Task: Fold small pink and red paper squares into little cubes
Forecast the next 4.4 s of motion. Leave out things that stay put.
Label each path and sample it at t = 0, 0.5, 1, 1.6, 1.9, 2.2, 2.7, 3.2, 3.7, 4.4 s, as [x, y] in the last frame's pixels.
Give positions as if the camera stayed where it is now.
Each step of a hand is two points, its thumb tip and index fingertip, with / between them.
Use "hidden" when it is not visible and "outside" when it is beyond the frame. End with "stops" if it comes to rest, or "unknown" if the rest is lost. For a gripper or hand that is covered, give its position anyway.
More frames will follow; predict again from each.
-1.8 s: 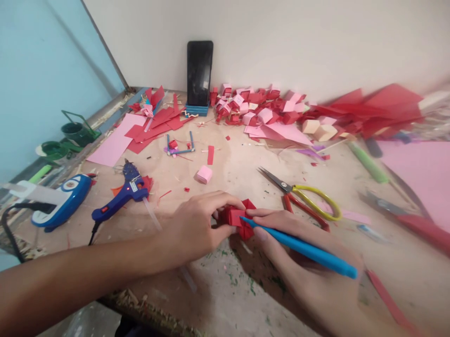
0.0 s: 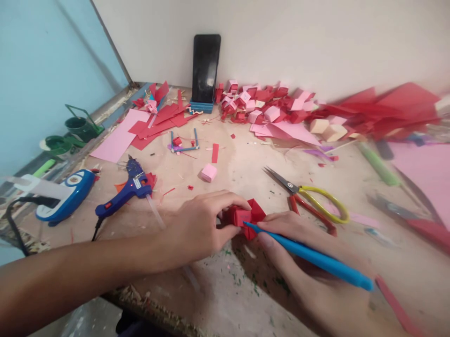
blue pen: [309, 256] [314, 251] hidden outside outside [370, 281] [346, 267] [359, 267] [330, 257] hidden
red paper cube: [239, 217] [240, 217] [249, 206] [251, 257] [254, 301] [257, 304] stops
translucent pen cap: [379, 236] [379, 236] [406, 234] [429, 233] [440, 233] [309, 185] [275, 193] [246, 200] [251, 211] [231, 262]
left hand: [238, 224]/[250, 212] [239, 226]/[250, 212] [251, 205]/[252, 199] [262, 301]/[269, 265] outside/[276, 298] [255, 219]/[250, 205] [249, 205]/[239, 195] [251, 199]/[247, 194] [249, 208]/[244, 211] [215, 291]/[244, 252]
right hand: [264, 229]/[254, 235] [265, 228]/[258, 230] [398, 229]/[375, 214] outside [429, 262]/[405, 239] [311, 239]/[294, 206] [298, 231]/[277, 201] [307, 228]/[290, 222] [281, 230]/[272, 217] unknown

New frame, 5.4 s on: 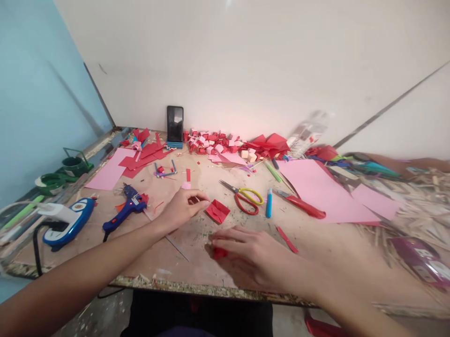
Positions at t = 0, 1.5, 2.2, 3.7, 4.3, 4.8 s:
left hand: [210, 202]/[210, 204] [212, 214]/[215, 217] [212, 206]/[211, 206] [213, 206]/[209, 213] [214, 217]/[215, 202] [214, 211]/[218, 212]
right hand: [230, 260]/[212, 252] [225, 208]/[225, 210] [217, 205]/[216, 207] [215, 209]/[212, 213] [220, 199]/[218, 204] [219, 202]/[214, 207]

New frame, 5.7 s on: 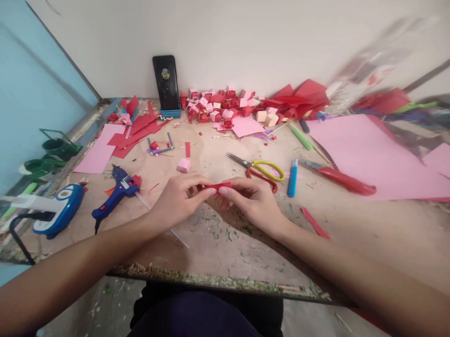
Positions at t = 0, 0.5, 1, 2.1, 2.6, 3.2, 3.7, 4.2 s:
folded red paper square: [217, 188] [217, 184] [219, 189] [216, 199] [214, 200] [214, 198] [215, 197] [216, 191]
left hand: [214, 188]/[217, 188] [219, 191]/[220, 192] [214, 185]/[218, 186] [214, 186]/[215, 195] [214, 184]/[214, 193] [214, 184]/[215, 193] [218, 190]/[217, 196] [217, 196]/[221, 179]
right hand: [218, 188]/[215, 191] [218, 188]/[216, 186] [219, 189]/[216, 189] [214, 195]/[216, 208] [213, 197]/[214, 210] [213, 195]/[213, 207] [215, 193]/[213, 205] [218, 189]/[218, 202]

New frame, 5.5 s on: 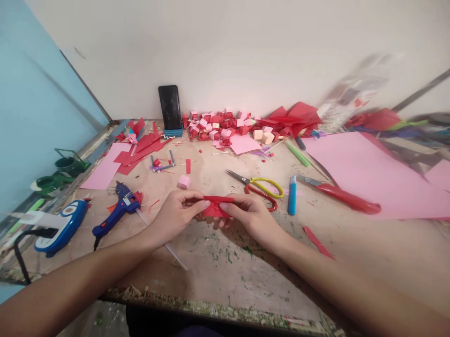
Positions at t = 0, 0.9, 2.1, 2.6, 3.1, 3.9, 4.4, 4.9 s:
folded red paper square: [217, 207] [214, 212] [213, 218] [213, 216] [212, 218] [209, 211] [208, 215] [214, 207]
left hand: [211, 202]/[211, 207] [213, 211]/[215, 193] [206, 205]/[208, 203] [208, 209]/[212, 211] [209, 208]/[213, 206] [209, 204]/[208, 208] [210, 207]/[209, 213] [208, 202]/[211, 200]
right hand: [216, 203]/[209, 208] [215, 203]/[212, 217] [212, 210]/[216, 225] [212, 209]/[216, 224] [212, 211]/[212, 223] [210, 212]/[211, 224] [211, 210]/[216, 224] [217, 204]/[208, 201]

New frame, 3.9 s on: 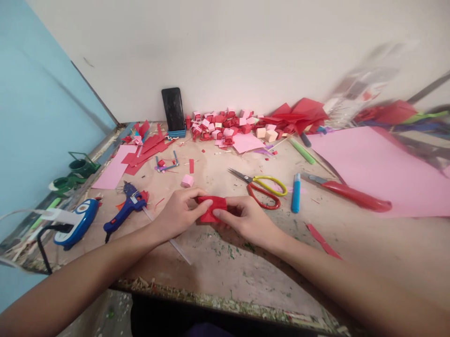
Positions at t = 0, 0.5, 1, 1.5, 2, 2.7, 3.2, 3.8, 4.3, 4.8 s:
folded red paper square: [212, 209] [211, 213] [216, 206] [219, 205] [217, 207] [214, 203] [217, 204] [220, 201] [216, 197] [217, 202]
left hand: [211, 203]/[211, 206] [212, 205]/[211, 212] [210, 200]/[213, 199] [214, 199]/[214, 201] [217, 204]/[216, 209] [209, 198]/[215, 200] [208, 196]/[211, 194] [212, 207]/[212, 203] [210, 197]/[206, 200] [213, 200]/[212, 208]
right hand: [212, 210]/[213, 221] [213, 208]/[218, 222] [218, 202]/[210, 200] [223, 202]/[213, 194] [217, 202]/[212, 210] [219, 201]/[211, 197] [217, 201]/[219, 211] [222, 196]/[220, 208] [216, 208]/[210, 205] [214, 208]/[210, 207]

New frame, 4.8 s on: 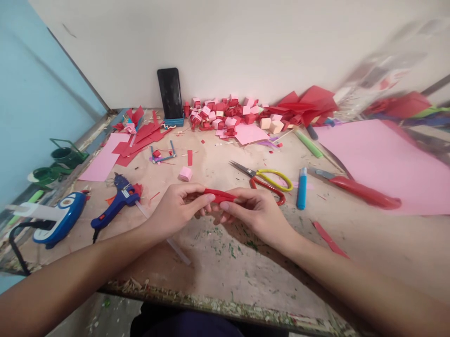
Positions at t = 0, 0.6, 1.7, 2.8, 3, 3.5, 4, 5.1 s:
left hand: [215, 195]/[213, 204] [216, 199]/[214, 211] [214, 193]/[215, 190] [213, 199]/[208, 198] [212, 198]/[213, 196] [209, 194]/[206, 199] [212, 192]/[207, 196] [216, 199]/[214, 203]
right hand: [217, 204]/[212, 202] [219, 198]/[214, 205] [226, 189]/[215, 193] [220, 198]/[216, 202] [222, 193]/[218, 205] [220, 196]/[218, 207] [224, 192]/[219, 185] [222, 193]/[223, 195]

